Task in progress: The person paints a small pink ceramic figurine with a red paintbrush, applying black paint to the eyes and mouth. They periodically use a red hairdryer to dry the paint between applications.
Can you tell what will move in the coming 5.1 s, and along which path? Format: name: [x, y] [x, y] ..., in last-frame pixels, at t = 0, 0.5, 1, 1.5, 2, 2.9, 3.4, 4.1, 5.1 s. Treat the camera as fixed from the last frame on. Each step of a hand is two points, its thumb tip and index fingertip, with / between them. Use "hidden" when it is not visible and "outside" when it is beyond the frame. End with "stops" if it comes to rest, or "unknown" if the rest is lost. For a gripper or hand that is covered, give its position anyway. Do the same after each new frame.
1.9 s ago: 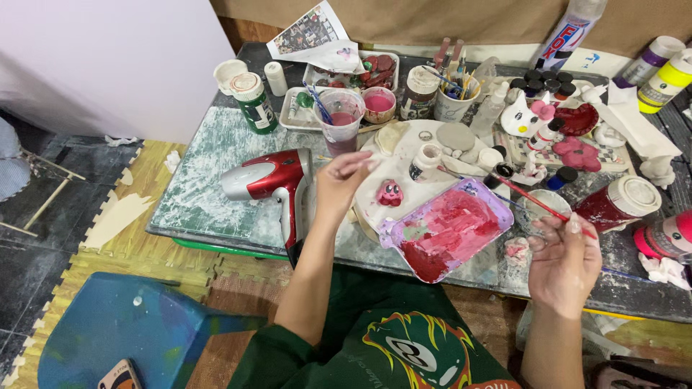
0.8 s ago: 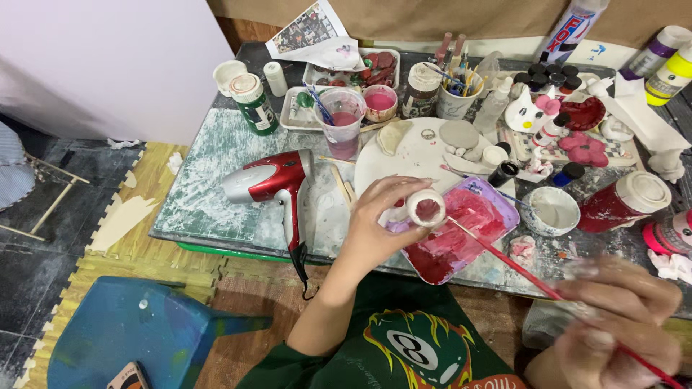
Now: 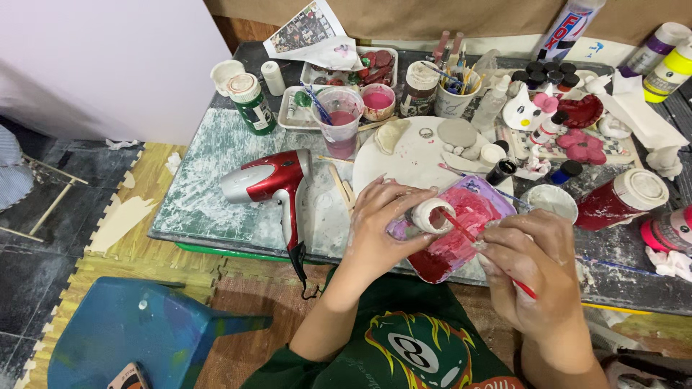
red paintbrush: [484, 251] [573, 232] [573, 225] [578, 232] [581, 230] [538, 303] [504, 301] stops
small white paint jar: [432, 216] [420, 175] [420, 144] [414, 151] stops
small pink figurine: [391, 191] [391, 191] [391, 191] [391, 191] [390, 191] [413, 220] stops
left hand: [429, 239]/[433, 193] [429, 196]/[422, 160] [419, 158]/[407, 125] [383, 211]/[370, 179] [397, 207]/[383, 182] [422, 239]/[399, 201] stops
right hand: [482, 252]/[490, 249] [634, 244]/[623, 246] [631, 240]/[620, 236] [629, 245]/[621, 238] [627, 241]/[604, 232] [548, 312]/[556, 305] [503, 301]/[530, 307] [487, 300]/[512, 301] [501, 305]/[530, 311]

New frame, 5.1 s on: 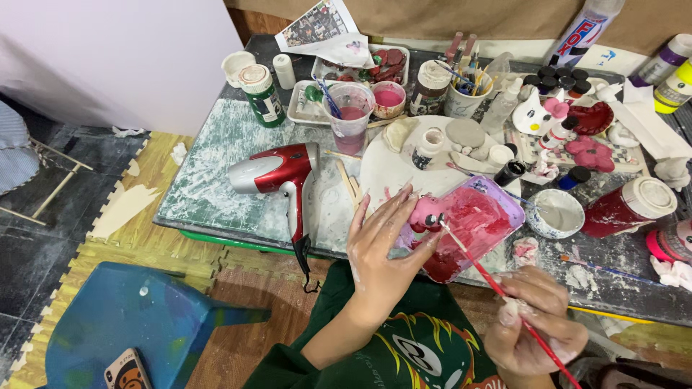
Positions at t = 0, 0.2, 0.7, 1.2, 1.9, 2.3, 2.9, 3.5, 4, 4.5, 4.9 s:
red paintbrush: [508, 303] [525, 303] [519, 306] [520, 306] [521, 308] [508, 307] [506, 309] [531, 312] [533, 312] [537, 301] [583, 230]
small pink figurine: [427, 215] [427, 216] [428, 224] [428, 224] [427, 223] [426, 219] [426, 219] [426, 226] [427, 227] [427, 224] [429, 188]
left hand: [433, 236]/[414, 200] [432, 240]/[413, 200] [437, 247]/[418, 204] [438, 247]/[418, 204] [436, 246]/[417, 202] [434, 240]/[413, 203] [434, 240]/[413, 202] [435, 248]/[413, 205] [436, 250]/[414, 206] [436, 247]/[416, 202] [437, 208]/[422, 169]
right hand: [510, 304]/[539, 311] [529, 308]/[558, 312] [521, 303]/[549, 309] [520, 302]/[548, 305] [522, 305]/[550, 309] [508, 304]/[536, 312] [503, 306]/[535, 311] [535, 308]/[549, 308] [535, 308]/[549, 307] [542, 301]/[554, 292] [582, 220]/[577, 229]

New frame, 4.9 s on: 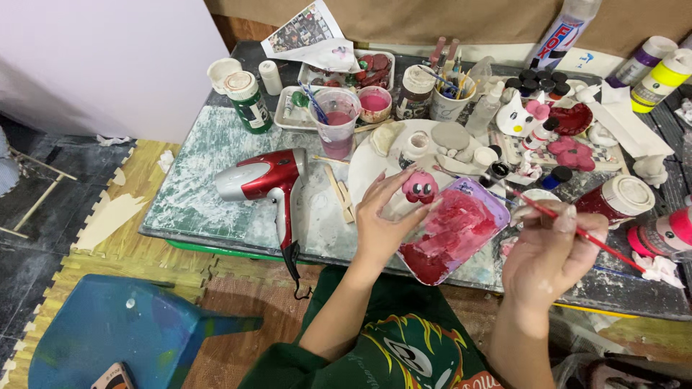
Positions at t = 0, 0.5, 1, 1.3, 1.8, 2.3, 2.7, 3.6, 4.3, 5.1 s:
red paintbrush: [569, 227] [512, 278] [505, 276] [503, 276] [503, 274] [504, 275] [529, 273] [521, 269] stops
small pink figurine: [419, 188] [429, 197] stops
left hand: [427, 208]/[412, 169] [437, 217]/[418, 182] stops
right hand: [567, 217]/[563, 226] [502, 259]/[521, 266] [487, 257]/[513, 265] [486, 255]/[511, 263] [487, 257]/[510, 263] [488, 256]/[508, 260] [526, 258]/[538, 263] [511, 256]/[528, 260] stops

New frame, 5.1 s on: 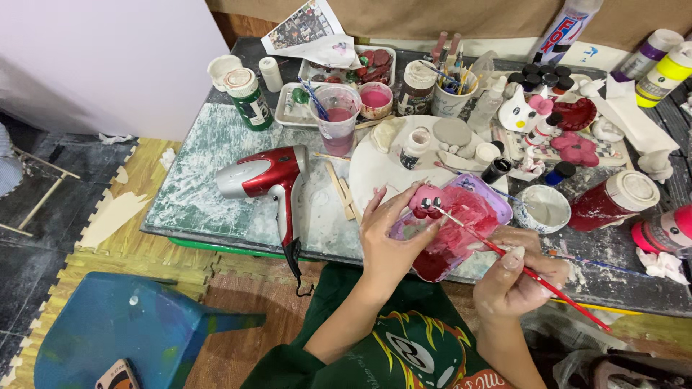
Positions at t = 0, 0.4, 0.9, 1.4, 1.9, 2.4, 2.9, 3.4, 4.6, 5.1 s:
red paintbrush: [522, 268] [522, 269] [605, 276] [545, 236] [525, 226] [538, 239] [481, 250] [484, 251] [480, 256] [477, 256]
small pink figurine: [427, 201] [428, 200] [413, 188] [390, 178] [376, 177] [382, 182] [401, 196] stops
left hand: [436, 223]/[418, 186] [437, 222]/[419, 186] [423, 209]/[405, 173] [401, 194]/[381, 165] [387, 192]/[369, 167] [390, 201]/[375, 170] [408, 217]/[394, 181] stops
right hand: [512, 253]/[529, 259] [510, 251]/[526, 257] [613, 273]/[598, 275] [547, 240]/[560, 245] [524, 232]/[536, 233] [542, 241]/[549, 243] [491, 256]/[504, 252] [496, 260]/[506, 253] [491, 265]/[501, 266] [487, 263]/[491, 261]

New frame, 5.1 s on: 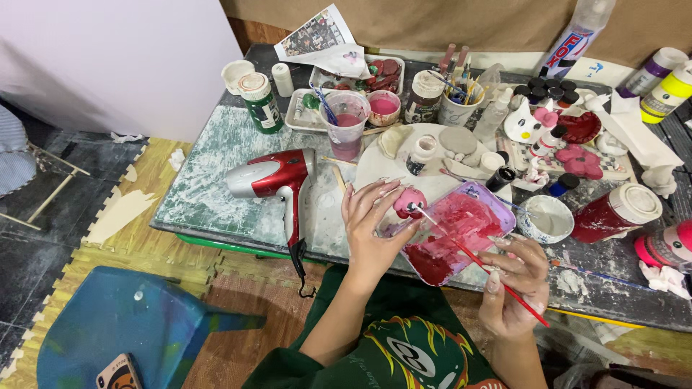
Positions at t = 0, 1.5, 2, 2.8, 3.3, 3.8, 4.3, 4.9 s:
red paintbrush: [482, 266] [492, 262] [525, 272] [533, 244] [514, 249] [535, 234] [544, 232] [542, 232]
small pink figurine: [410, 203] [410, 205] [407, 203] [398, 196] [394, 198] [381, 196] [395, 188] [394, 190]
left hand: [417, 223]/[403, 190] [417, 225]/[403, 190] [412, 225]/[399, 189] [405, 215]/[390, 182] [402, 218]/[388, 183] [390, 214]/[375, 183] [402, 203]/[389, 179] [401, 206]/[387, 184]
right hand: [492, 272]/[496, 271] [504, 269]/[516, 266] [533, 272]/[548, 273] [539, 255]/[549, 254] [507, 248]/[513, 244] [545, 243]/[550, 248] [562, 247]/[564, 252] [558, 248]/[561, 252]

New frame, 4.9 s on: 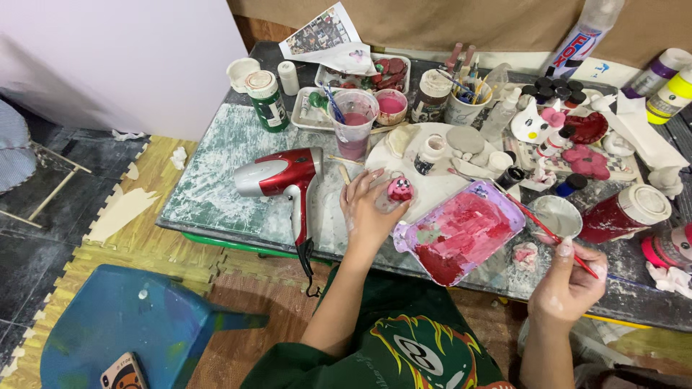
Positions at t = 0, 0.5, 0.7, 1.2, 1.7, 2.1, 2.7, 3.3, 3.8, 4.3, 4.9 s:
red paintbrush: [549, 232] [553, 220] [520, 161] [360, 93] [364, 82] [368, 89] [362, 81] [373, 77] outside [592, 283] [611, 290]
left hand: [407, 206]/[393, 184] [370, 189]/[353, 161] [353, 169]/[320, 140] [374, 134]/[318, 95] [373, 132]/[327, 94] [374, 131]/[329, 96] [374, 131]/[331, 96] [374, 132]/[331, 99] [390, 155]/[343, 115] [540, 273]/[543, 234] [542, 261]/[552, 247]
right hand: [565, 248]/[568, 252] [579, 234]/[576, 238] [539, 159]/[544, 165] [363, 96]/[367, 88] [365, 75]/[377, 68] [367, 92]/[373, 88] [360, 70]/[377, 68] [372, 65]/[385, 56] outside [628, 297]/[621, 300] [651, 302]/[644, 307]

